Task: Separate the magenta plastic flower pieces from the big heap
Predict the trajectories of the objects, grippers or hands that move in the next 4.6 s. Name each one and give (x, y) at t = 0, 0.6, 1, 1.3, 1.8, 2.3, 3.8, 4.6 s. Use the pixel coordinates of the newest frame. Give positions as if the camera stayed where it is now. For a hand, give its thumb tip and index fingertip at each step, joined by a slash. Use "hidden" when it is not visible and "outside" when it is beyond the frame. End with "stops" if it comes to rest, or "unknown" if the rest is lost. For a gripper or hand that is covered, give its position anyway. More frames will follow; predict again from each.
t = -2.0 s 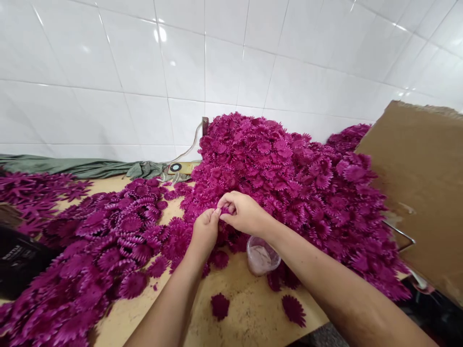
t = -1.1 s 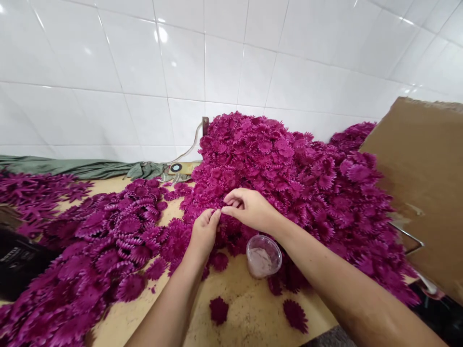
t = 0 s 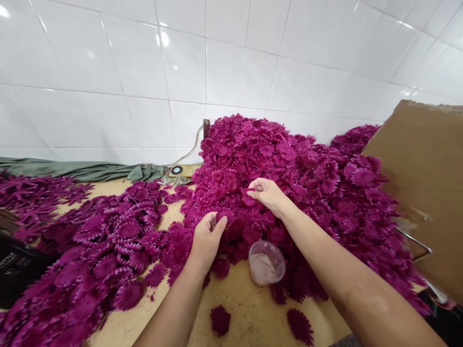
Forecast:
stack of magenta flower pieces: (222, 216) (222, 216) (223, 216) (221, 217) (217, 210) (206, 210) (213, 214) (221, 217)
left hand: (229, 217)/(224, 222) (228, 218)/(223, 227) (232, 220)/(229, 223) (223, 213)/(218, 227) (225, 216)/(223, 221) (206, 213)/(206, 213) (219, 214)/(217, 220) (226, 217)/(224, 221)
right hand: (247, 194)/(251, 190) (245, 191)/(241, 185) (228, 205)/(228, 200) (216, 230)/(212, 216) (222, 207)/(217, 207) (257, 193)/(247, 192) (236, 191)/(236, 192) (217, 226)/(219, 217)

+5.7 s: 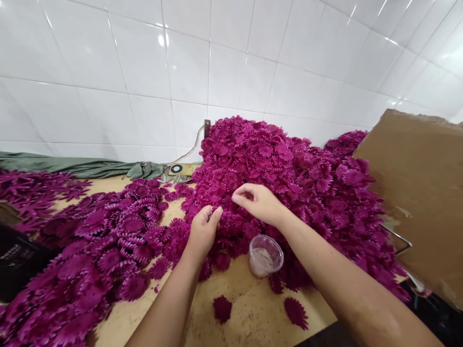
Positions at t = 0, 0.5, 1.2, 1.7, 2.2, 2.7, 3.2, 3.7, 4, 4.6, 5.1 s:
stack of magenta flower pieces: (219, 206) (221, 206) (222, 211) (222, 224) (218, 222) (218, 226) (219, 223) (215, 222) (220, 222) (217, 224) (221, 223)
left hand: (225, 209)/(218, 220) (230, 212)/(219, 223) (230, 211)/(221, 225) (233, 226)/(220, 237) (225, 221)/(216, 230) (223, 221)/(214, 236) (219, 222)/(209, 234) (220, 218)/(212, 232) (225, 227)/(211, 238) (221, 226)/(210, 236) (228, 225)/(214, 238)
right hand: (232, 200)/(232, 199) (230, 198)/(231, 199) (222, 215)/(224, 208) (243, 191)/(241, 192) (229, 210)/(228, 206) (218, 223)/(220, 226) (260, 183)/(257, 182) (215, 229)/(218, 225) (223, 211)/(226, 211) (216, 223)/(217, 221) (228, 207)/(233, 211)

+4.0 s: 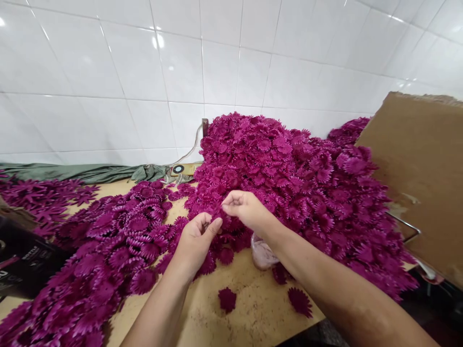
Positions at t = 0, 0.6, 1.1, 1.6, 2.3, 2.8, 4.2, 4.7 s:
stack of magenta flower pieces: (219, 217) (217, 219) (221, 218) (215, 216) (230, 221) (234, 220) (218, 221) (219, 218)
left hand: (224, 221)/(211, 233) (220, 221)/(212, 231) (227, 220)/(214, 232) (223, 222)/(215, 222) (234, 217)/(227, 228) (237, 221)/(231, 231) (218, 212)/(212, 217) (228, 219)/(218, 214)
right hand: (223, 207)/(225, 207) (216, 218)/(217, 216) (228, 203)/(232, 206) (268, 189)/(266, 180) (226, 236)/(232, 224) (237, 219)/(241, 221) (225, 241)/(218, 242) (215, 222)/(232, 234)

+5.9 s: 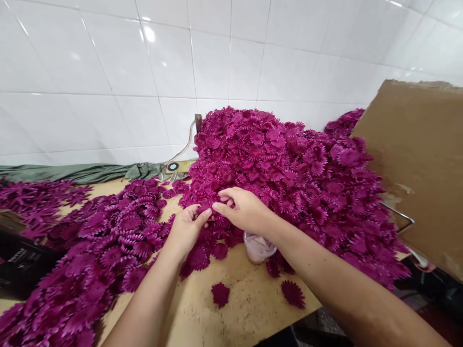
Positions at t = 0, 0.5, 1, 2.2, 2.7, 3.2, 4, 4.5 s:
left hand: (217, 210)/(210, 216) (212, 205)/(208, 221) (206, 205)/(209, 210) (204, 211)/(202, 219) (203, 208)/(200, 223) (198, 201)/(199, 215) (199, 208)/(197, 225) (199, 213)/(200, 202)
right hand: (213, 206)/(216, 202) (203, 213)/(202, 215) (209, 204)/(207, 209) (202, 215)/(203, 206) (202, 216)/(208, 217) (215, 179)/(218, 184) (197, 215)/(207, 212) (205, 204)/(216, 213)

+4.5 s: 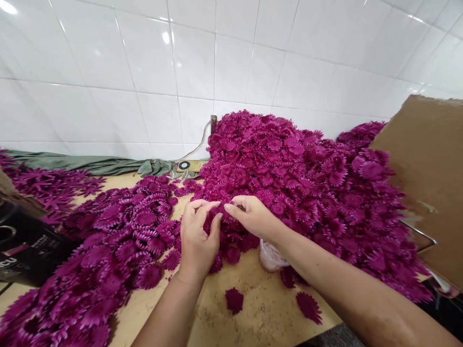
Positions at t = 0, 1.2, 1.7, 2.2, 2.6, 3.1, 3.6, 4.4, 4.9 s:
small bunch of magenta flower pieces: (221, 209) (202, 202) (247, 210) (250, 208) (248, 203) (230, 207) (237, 214) (229, 198) (204, 174)
left hand: (219, 215)/(220, 203) (207, 198)/(203, 197) (251, 210)/(252, 206) (249, 206)/(249, 209) (231, 195)/(232, 198) (239, 207)/(231, 208) (241, 218)/(239, 210) (227, 194)/(228, 194) (209, 174)/(210, 175)
right hand: (225, 206)/(235, 216) (234, 221)/(236, 221) (244, 203)/(261, 214) (253, 210)/(260, 220) (247, 219)/(269, 232) (249, 200)/(252, 205) (234, 212)/(252, 222) (246, 211)/(251, 214) (270, 227)/(279, 231)

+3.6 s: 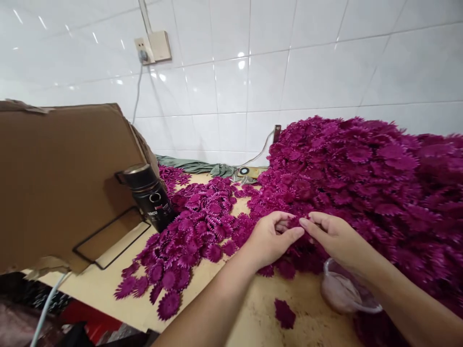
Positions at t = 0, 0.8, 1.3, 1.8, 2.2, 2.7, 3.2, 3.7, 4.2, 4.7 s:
small bunch of magenta flower pieces: (297, 224) (289, 207) (265, 180) hidden hidden hidden hidden hidden hidden hidden
magenta plastic flower piece: hidden hidden hidden (341, 223) (339, 225) (333, 226) (328, 227) (329, 224) (310, 223) (305, 211)
left hand: (302, 229)/(300, 221) (287, 203)/(288, 202) (270, 181)/(271, 182) (329, 217)/(331, 215) (331, 223)/(334, 227) (325, 221)/(328, 230) (320, 217)/(314, 209) (333, 227)/(326, 222) (320, 221)/(299, 231) (310, 206)/(299, 223)
right hand: (295, 221)/(315, 237) (308, 223)/(314, 228) (340, 247)/(352, 256) (345, 223)/(353, 234) (354, 216)/(342, 229) (342, 219)/(342, 237) (332, 220)/(327, 222) (326, 227)/(333, 233) (309, 223)/(313, 224) (304, 212)/(309, 218)

